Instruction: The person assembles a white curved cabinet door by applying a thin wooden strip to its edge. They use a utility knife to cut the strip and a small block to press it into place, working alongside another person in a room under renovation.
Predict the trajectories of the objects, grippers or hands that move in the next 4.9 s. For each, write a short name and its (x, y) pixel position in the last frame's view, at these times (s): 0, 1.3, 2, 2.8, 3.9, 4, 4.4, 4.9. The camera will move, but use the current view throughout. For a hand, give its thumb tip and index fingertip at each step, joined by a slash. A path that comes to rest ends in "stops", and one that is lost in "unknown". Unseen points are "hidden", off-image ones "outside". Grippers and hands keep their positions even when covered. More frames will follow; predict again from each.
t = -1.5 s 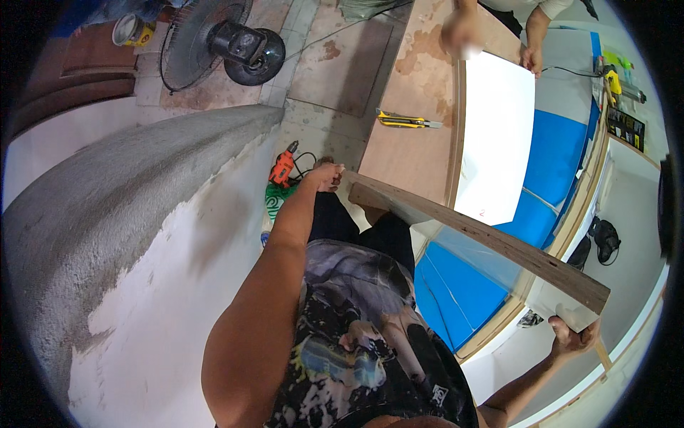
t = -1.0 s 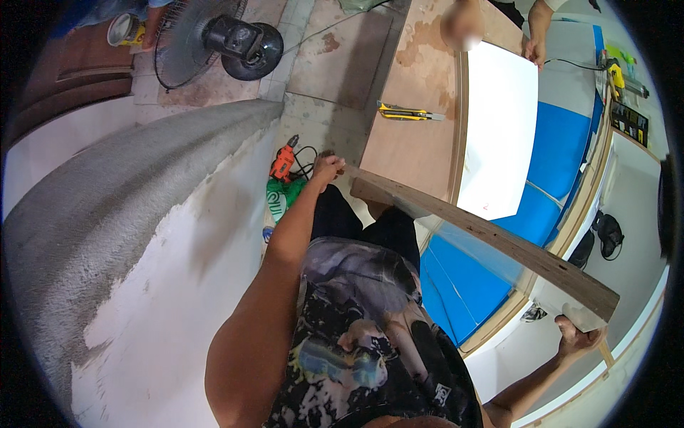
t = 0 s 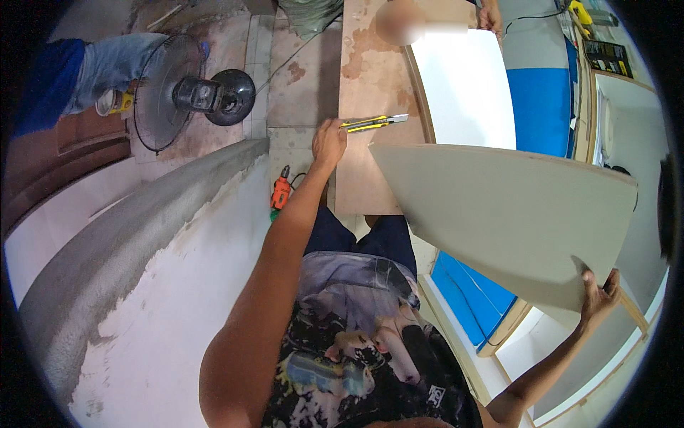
white laminated plywood door panel: (511, 219) (509, 201) (510, 203) (513, 202) (466, 246) (462, 242) (468, 226) (471, 223)
yellow utility knife: (372, 123) (357, 150) (358, 149) (352, 135) (371, 95) stops
left hand: (344, 132)/(340, 121) (354, 159)/(351, 154) (348, 161)/(348, 155) (348, 147)/(350, 138) (323, 163)/(321, 165) (325, 165)/(324, 166) (326, 168)/(328, 171) (329, 168)/(331, 171)
right hand: (586, 273)/(604, 269) (596, 227)/(606, 219) (598, 233)/(606, 228) (594, 232)/(605, 232) (533, 344)/(568, 342) (530, 342)/(567, 337) (533, 333)/(582, 315) (539, 328)/(595, 290)

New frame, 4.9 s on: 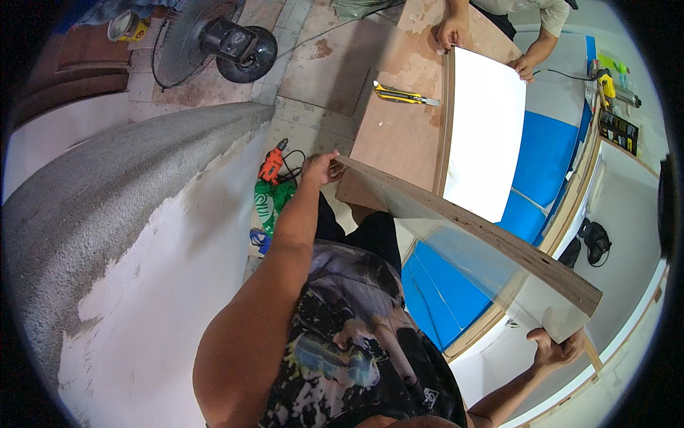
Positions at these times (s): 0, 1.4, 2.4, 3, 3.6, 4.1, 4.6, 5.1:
white laminated plywood door panel: (476, 238) (460, 243) (439, 214) (458, 236) (481, 245) (481, 240) (482, 241) (484, 234)
left hand: (337, 152)/(338, 156) (337, 154)/(335, 155) (331, 146)/(320, 145) (327, 146)/(324, 151) (307, 137)/(306, 137) (310, 143)/(304, 147) (310, 159)/(307, 151) (326, 149)/(332, 151)
right hand: (527, 337)/(572, 314) (510, 329)/(551, 328) (517, 311)/(555, 314) (522, 314)/(555, 323) (541, 314)/(564, 309) (545, 311)/(569, 299) (545, 314)/(570, 300) (551, 311)/(575, 302)

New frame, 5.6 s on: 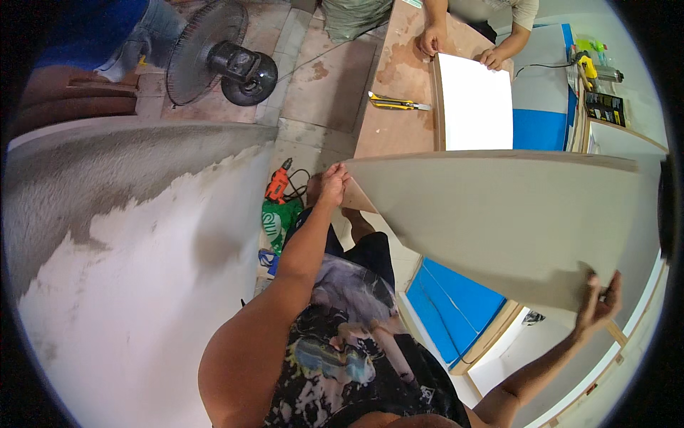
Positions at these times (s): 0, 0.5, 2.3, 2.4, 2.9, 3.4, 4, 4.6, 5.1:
white laminated plywood door panel: (502, 219) (513, 237) (480, 253) (482, 251) (512, 258) (524, 275) (558, 256) (498, 301) (593, 196)
left hand: (342, 163)/(345, 163) (379, 142)/(382, 137) (609, 310)/(603, 291) (609, 314)/(599, 311) (607, 339)/(621, 329) (603, 360)/(614, 358) (614, 353)/(629, 332) (328, 182)/(348, 130) (368, 128)/(400, 107)
right hand: (600, 276)/(613, 270) (599, 302)/(592, 306) (462, 277)/(456, 270) (459, 273)/(453, 265) (457, 277)/(454, 262) (455, 281)/(453, 264) (467, 271)/(464, 256) (521, 341)/(524, 334) (592, 378)/(616, 368)

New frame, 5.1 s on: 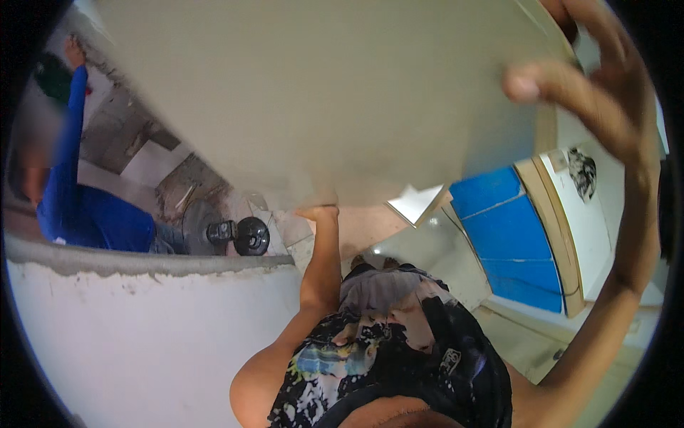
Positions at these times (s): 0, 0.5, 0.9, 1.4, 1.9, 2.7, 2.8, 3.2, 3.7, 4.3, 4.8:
white laminated plywood door panel: (342, 96) (359, 180) (431, 222) (464, 205) (396, 208) (353, 255) (355, 253) (352, 249) (352, 238) (351, 233) (350, 231)
left hand: (291, 204)/(305, 180) (306, 201)/(335, 196) (318, 248)/(330, 231) (355, 249)/(345, 222) (332, 261)/(330, 243) (300, 258)/(303, 269) (303, 252)/(306, 263) (304, 242)/(306, 251) (301, 232)/(304, 236) (305, 229)/(304, 231) (285, 220)/(288, 223)
right hand: (528, 119)/(523, 45) (453, 170)/(469, 111) (538, 204)/(547, 189) (572, 198)/(550, 171) (488, 186)/(476, 177) (430, 298)/(432, 283) (429, 302)/(430, 290) (422, 299)/(423, 289) (423, 287)/(423, 279) (427, 280)/(427, 276) (442, 264)/(438, 269)

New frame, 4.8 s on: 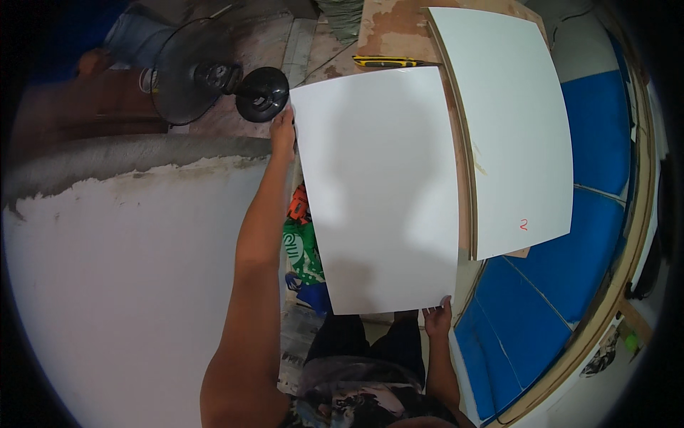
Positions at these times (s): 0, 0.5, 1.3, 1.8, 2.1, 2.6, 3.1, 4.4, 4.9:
white laminated plywood door panel: (379, 187) (370, 188) (384, 185) (411, 211) (421, 232) outside stops
left hand: (288, 108)/(292, 112) (299, 88)/(301, 86) (300, 86)/(290, 89) (318, 206)/(315, 199) (311, 214)/(300, 214) (483, 383)/(497, 370) outside/(549, 390) unknown
right hand: (450, 297)/(440, 291) (456, 298)/(457, 296) (438, 296)/(450, 291) (440, 287)/(447, 282) (451, 287)/(451, 284) (494, 323)/(464, 306) (487, 424)/(535, 394) (574, 400)/(574, 392) (561, 396)/(560, 391)

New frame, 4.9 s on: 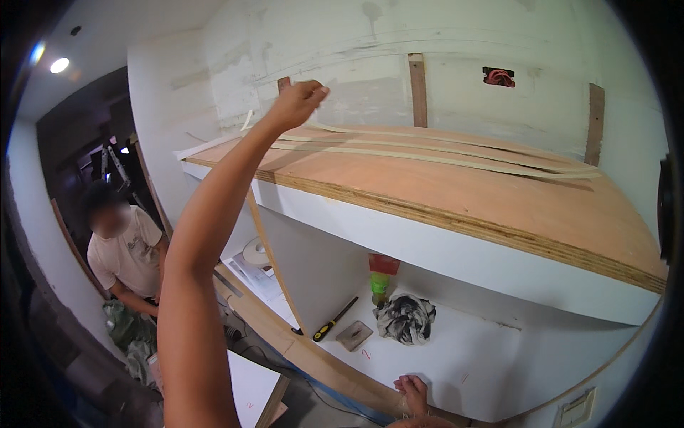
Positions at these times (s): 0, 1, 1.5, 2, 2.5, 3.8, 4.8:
thin cream edge-banding strip: (438, 137) (426, 139) (318, 194) (185, 270) (115, 315) outside outside
left hand: (326, 90)/(320, 94) (342, 108)/(326, 120) (302, 59)/(301, 64) (121, 373)/(107, 368) unknown
right hand: (406, 378)/(401, 380) (430, 383)/(422, 383) (417, 374)/(413, 377) (298, 389)/(294, 385) outside/(191, 416) (265, 423)/outside (274, 384)/(280, 395)

